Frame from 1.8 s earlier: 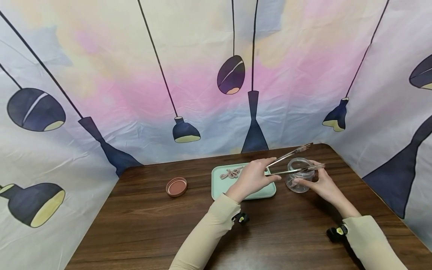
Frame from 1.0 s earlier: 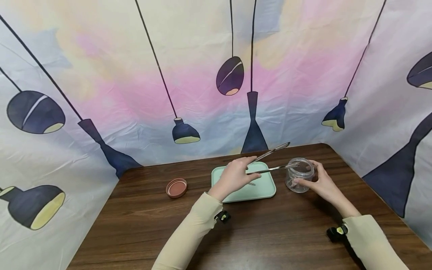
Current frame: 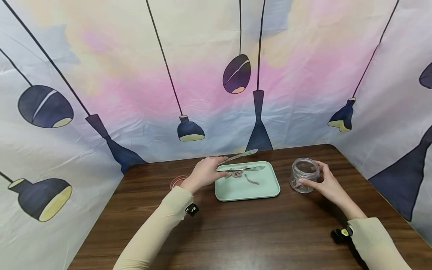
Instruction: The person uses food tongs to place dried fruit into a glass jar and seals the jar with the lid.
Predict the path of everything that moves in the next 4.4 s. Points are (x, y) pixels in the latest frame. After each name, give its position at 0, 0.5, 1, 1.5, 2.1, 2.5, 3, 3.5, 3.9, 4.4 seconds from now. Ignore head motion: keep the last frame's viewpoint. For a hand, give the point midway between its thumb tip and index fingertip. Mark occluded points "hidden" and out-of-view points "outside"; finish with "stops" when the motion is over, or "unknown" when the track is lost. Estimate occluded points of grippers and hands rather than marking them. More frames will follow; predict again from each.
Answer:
metal food tongs: (238, 163) (235, 171) (233, 174) (232, 176) (233, 179) (231, 179) (228, 167) (229, 156) (243, 151) (265, 145)
thin dried fruit strip: (251, 181) (251, 181) (251, 181) (253, 180) (252, 178) (252, 175) (251, 159) (254, 146) (269, 141) (295, 137)
left hand: (223, 166) (217, 173) (216, 176) (216, 178) (218, 184) (217, 184) (214, 172) (215, 161) (229, 156) (250, 151)

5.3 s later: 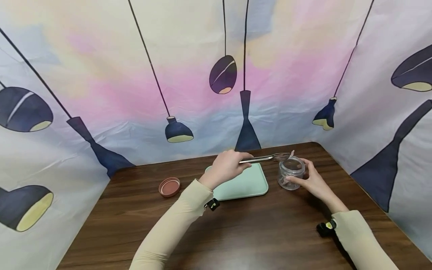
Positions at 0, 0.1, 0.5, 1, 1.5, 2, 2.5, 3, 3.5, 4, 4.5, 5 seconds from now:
metal food tongs: (263, 158) (264, 159) (268, 160) (272, 159) (276, 163) (276, 163) (273, 160) (254, 160) (231, 158) (214, 167) (211, 174) (211, 175)
left hand: (249, 163) (248, 164) (250, 164) (256, 164) (262, 167) (261, 166) (256, 164) (240, 164) (218, 163) (200, 171) (196, 180) (195, 182)

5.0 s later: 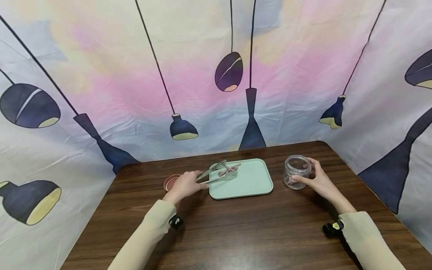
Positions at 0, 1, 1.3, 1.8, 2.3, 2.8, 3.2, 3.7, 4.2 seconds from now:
metal food tongs: (216, 173) (219, 171) (221, 170) (231, 171) (230, 164) (229, 158) (227, 157) (233, 171) (232, 183)
clump of dried fruit strips: (231, 170) (234, 169) (238, 170) (249, 172) (251, 163) (249, 156) (249, 178) stops
left hand: (200, 180) (205, 176) (208, 176) (217, 177) (217, 171) (215, 166) (214, 165) (218, 177) (218, 186)

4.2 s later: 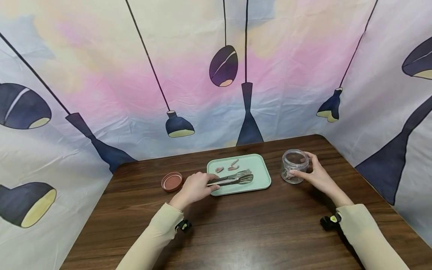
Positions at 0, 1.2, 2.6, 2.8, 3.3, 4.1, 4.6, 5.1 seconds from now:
metal food tongs: (229, 180) (228, 171) (229, 164) (227, 159) (231, 154) (260, 155) (266, 157) (269, 159)
clump of dried fruit strips: (245, 174) (242, 165) (247, 159) (247, 152) (253, 145) (286, 147) (289, 153) hidden
left hand: (215, 183) (212, 176) (215, 171) (213, 169) (215, 167) (246, 166) (252, 168) (254, 170)

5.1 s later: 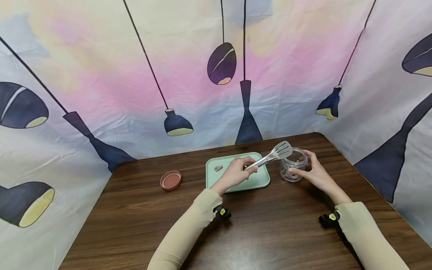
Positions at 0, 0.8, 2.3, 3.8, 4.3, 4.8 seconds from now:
metal food tongs: (268, 157) (250, 154) (206, 157) (205, 172) stops
left hand: (253, 168) (235, 161) (191, 163) (191, 180) stops

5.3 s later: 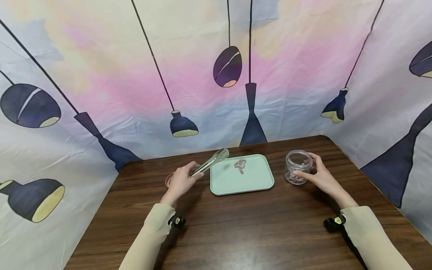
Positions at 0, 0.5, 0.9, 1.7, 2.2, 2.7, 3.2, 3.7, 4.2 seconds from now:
metal food tongs: (210, 162) (235, 150) (258, 147) (281, 155) (282, 155) (281, 155) (281, 155) (262, 153) (238, 152)
small curled dried fruit piece: (223, 156) (250, 145) (275, 143) (300, 153) (299, 153) hidden hidden hidden hidden
left hand: (197, 172) (223, 158) (244, 155) (267, 162) (267, 162) (265, 162) (264, 161) (248, 159) (225, 158)

